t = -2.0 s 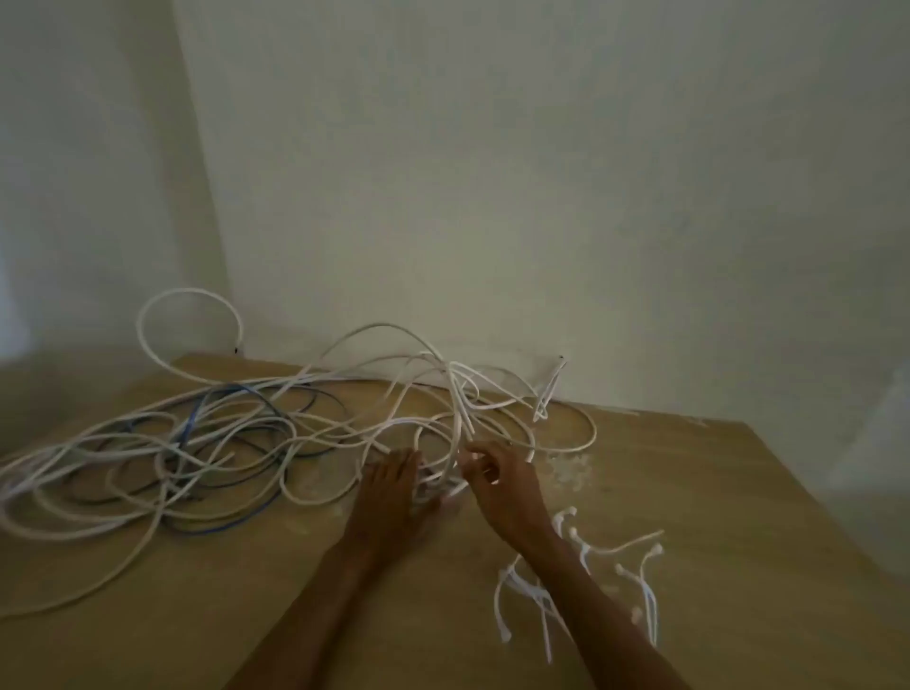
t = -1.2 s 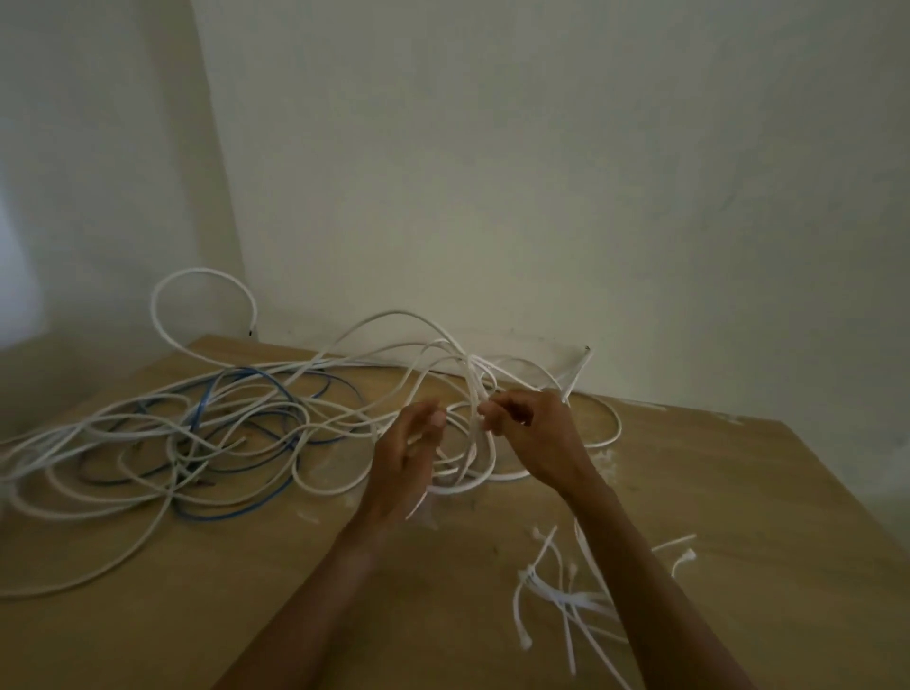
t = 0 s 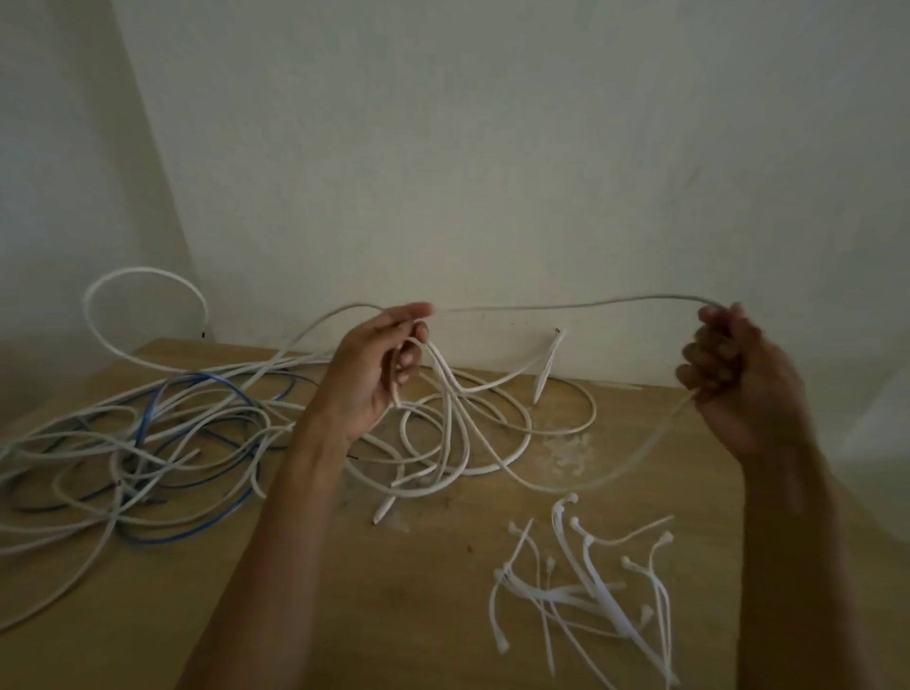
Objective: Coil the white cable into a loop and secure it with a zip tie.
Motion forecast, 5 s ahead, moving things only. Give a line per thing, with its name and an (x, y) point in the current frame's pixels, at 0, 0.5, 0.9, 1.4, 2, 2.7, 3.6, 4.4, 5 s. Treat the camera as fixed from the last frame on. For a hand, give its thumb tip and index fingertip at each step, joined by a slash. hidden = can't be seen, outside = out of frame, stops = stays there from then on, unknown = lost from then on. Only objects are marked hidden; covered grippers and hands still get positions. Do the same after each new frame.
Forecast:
white cable: (555, 307) (532, 368) (526, 384) (512, 394) (474, 368) (463, 368) (476, 348) (455, 353) (370, 313)
left hand: (411, 333)/(431, 314) (473, 351)/(470, 382) (443, 310)/(449, 359) (465, 329)/(485, 359) (424, 313)/(445, 320) (415, 316)/(428, 328) (444, 317)/(451, 349) (402, 308)/(406, 341) (313, 297)/(330, 322)
right hand: (722, 311)/(698, 322) (662, 335)/(634, 334) (643, 354)/(621, 351) (540, 348)/(530, 347) (480, 394)/(484, 419) (633, 366)/(594, 349) (472, 358)/(479, 338) (478, 476)/(467, 471) (642, 347)/(641, 371)

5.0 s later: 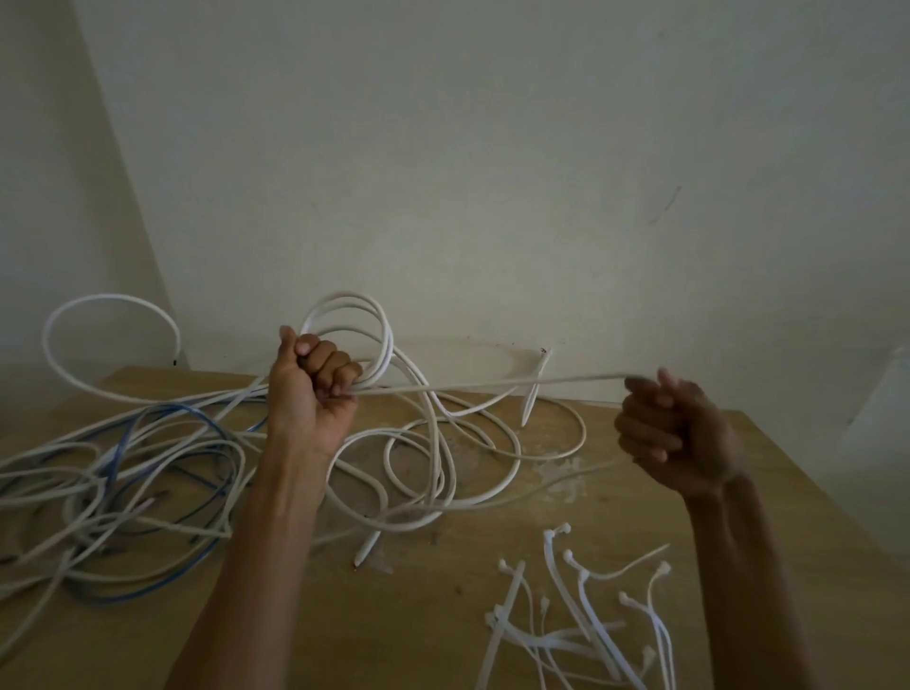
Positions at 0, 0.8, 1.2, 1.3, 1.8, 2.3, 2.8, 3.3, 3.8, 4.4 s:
white cable: (350, 341) (489, 367) (497, 386) (498, 386) (501, 411) (431, 374) (400, 363) (470, 397) (459, 389) (508, 412)
left hand: (289, 326)/(306, 353) (444, 338)/(470, 369) (450, 339)/(457, 378) (458, 340)/(464, 382) (504, 394)/(514, 424) (388, 335)/(380, 367) (358, 318)/(354, 357) (455, 359)/(475, 381) (440, 361)/(439, 384) (485, 368)/(500, 398)
right hand: (633, 373)/(633, 399) (454, 395)/(447, 386) (534, 362)/(550, 331) (536, 367)/(522, 338) (520, 392)/(504, 382) (483, 496)/(473, 504) (609, 435)/(622, 452) (556, 350)/(525, 361) (471, 421)/(478, 432) (536, 364)/(516, 353)

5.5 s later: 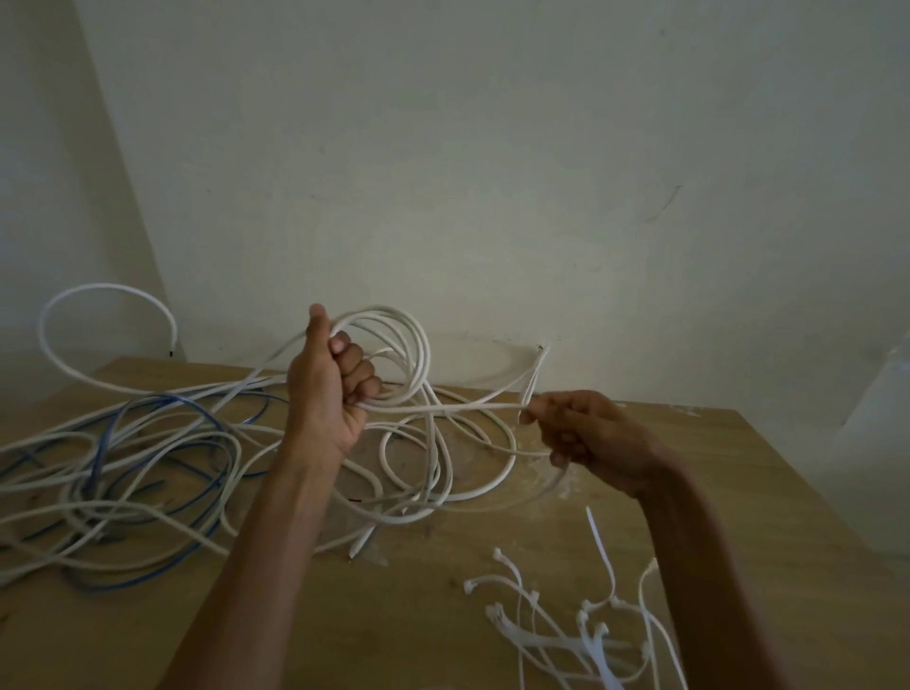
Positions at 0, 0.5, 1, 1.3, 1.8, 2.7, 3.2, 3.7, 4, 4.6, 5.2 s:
white cable: (381, 357) (416, 362) (447, 361) (486, 388) (501, 399) (410, 359) (408, 355) (414, 344) (474, 360) (373, 342) (408, 355)
left hand: (317, 308)/(335, 349) (355, 328)/(382, 355) (411, 330)/(427, 359) (453, 345)/(464, 371) (489, 363)/(505, 371) (336, 316)/(364, 360) (342, 318)/(367, 351) (368, 321)/(392, 340) (433, 331)/(465, 369) (321, 325)/(340, 350) (346, 315)/(375, 352)
right hand: (536, 405)/(521, 424) (613, 347)/(596, 331) (421, 406)/(410, 384) (538, 352)/(548, 328) (551, 353)/(534, 340) (417, 512)/(406, 495) (576, 375)/(580, 382) (571, 352)/(549, 334) (462, 390)/(443, 357) (522, 422)/(527, 434) (601, 367)/(571, 367)

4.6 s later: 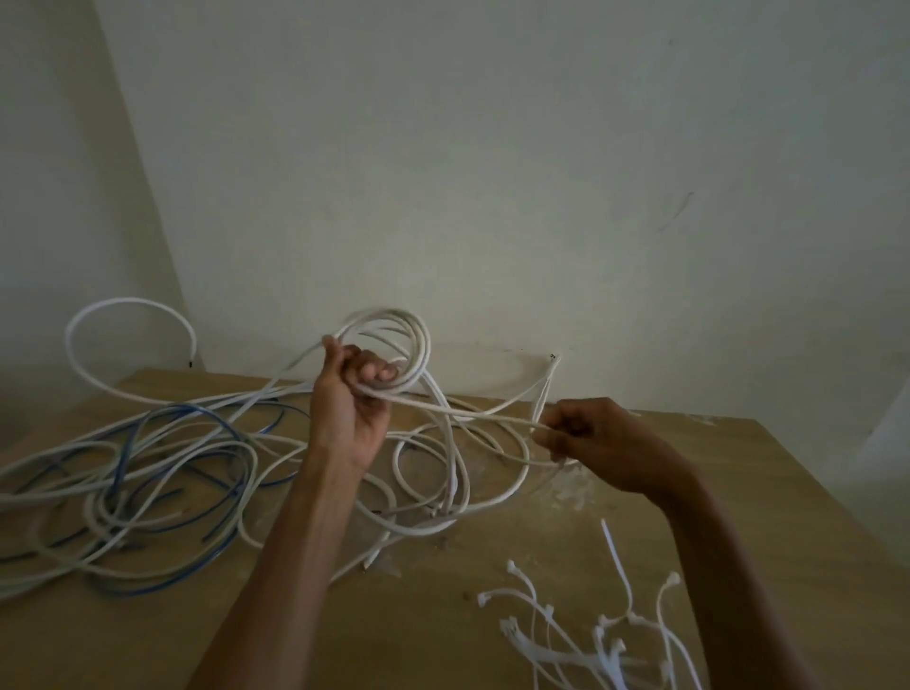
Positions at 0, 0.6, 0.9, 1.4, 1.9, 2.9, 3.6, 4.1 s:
white cable: (384, 353) (419, 366) (486, 373) (497, 404) (454, 401) (439, 389) (475, 386) (524, 412)
left hand: (333, 337)/(352, 361) (358, 327)/(387, 363) (445, 346)/(496, 372) (473, 357)/(477, 394) (401, 341)/(416, 390) (392, 342)/(410, 388) (440, 351)/(447, 399) (495, 365)/(511, 406)
right hand: (533, 433)/(538, 445) (612, 377)/(583, 377) (486, 386)/(476, 361) (527, 373)/(529, 342) (507, 388)/(487, 366) (584, 372)/(560, 368) (455, 423)/(449, 440) (563, 370)/(551, 339)

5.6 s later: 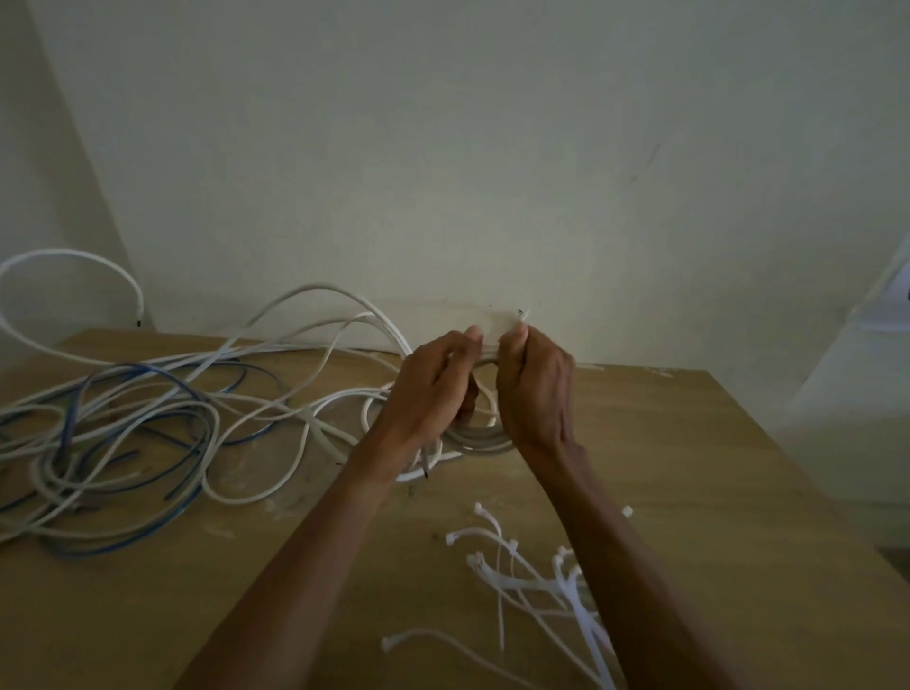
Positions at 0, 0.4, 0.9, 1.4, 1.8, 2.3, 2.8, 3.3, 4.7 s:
white cable: (481, 400) (508, 417) (495, 425) (502, 449) (498, 445) (462, 418) (465, 420) (463, 411) (476, 418)
white zip tie: hidden hidden (579, 509) (511, 370) (499, 352) (445, 346) (463, 339) (477, 333) (500, 361)
left hand: (475, 328)/(486, 368) (477, 343)/(508, 402) (467, 365)/(480, 385) (492, 366)/(503, 385) (499, 361)/(504, 396) (445, 348)/(462, 362) (467, 343)/(467, 358) (472, 333)/(479, 320) (492, 358)/(501, 361)
right hand: (523, 324)/(509, 362) (559, 348)/(532, 392) (555, 483)/(568, 483) (522, 354)/(527, 354) (507, 355)/(513, 350) (453, 389)/(456, 376) (470, 353)/(486, 339) (491, 340)/(504, 325) (501, 345)/(494, 341)

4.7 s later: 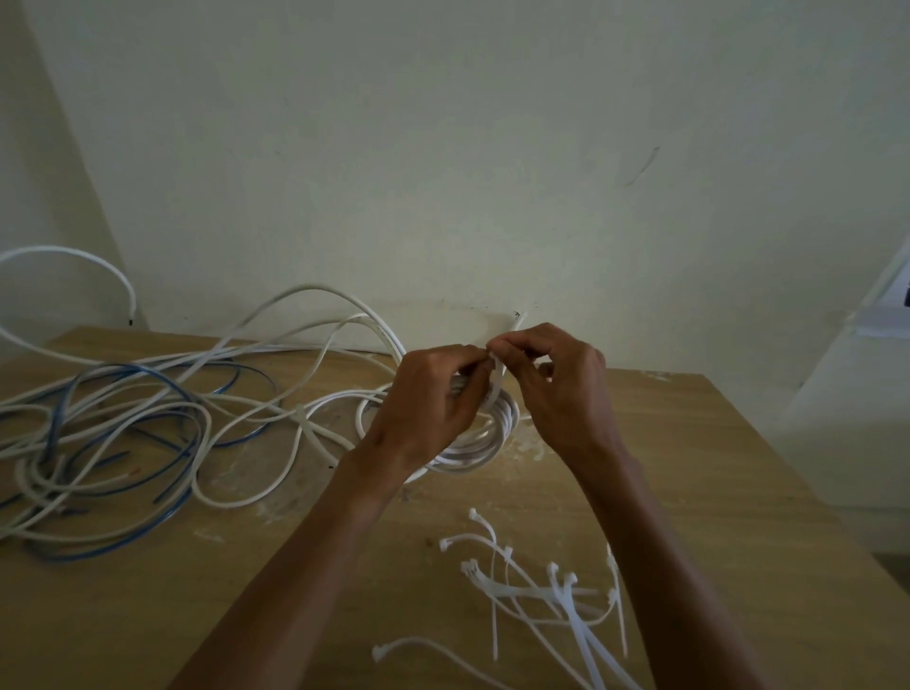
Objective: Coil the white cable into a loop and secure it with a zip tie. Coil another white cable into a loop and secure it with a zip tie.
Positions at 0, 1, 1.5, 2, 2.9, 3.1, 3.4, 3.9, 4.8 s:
white cable: (471, 421) (470, 445) (491, 435) (468, 409) (651, 431) (660, 421) (667, 415) (703, 394) (695, 390)
white zip tie: (495, 364) (498, 349) (502, 346) (455, 315) (651, 388) (637, 384) (643, 383) stops
left hand: (487, 360)/(496, 363) (489, 372)/(502, 396) (496, 360)/(515, 379) (449, 331)/(475, 351) (597, 438)/(588, 415) (600, 452)/(592, 425) (603, 459)/(592, 426) (603, 462)/(593, 425) (537, 428)/(537, 432)
right hand: (497, 347)/(489, 343) (516, 331)/(518, 335) (511, 329)/(510, 330) (486, 346)/(484, 338) (678, 425)/(679, 423) (691, 405)/(716, 405) (630, 428)/(622, 416) (679, 410)/(671, 393) (522, 387)/(519, 407)

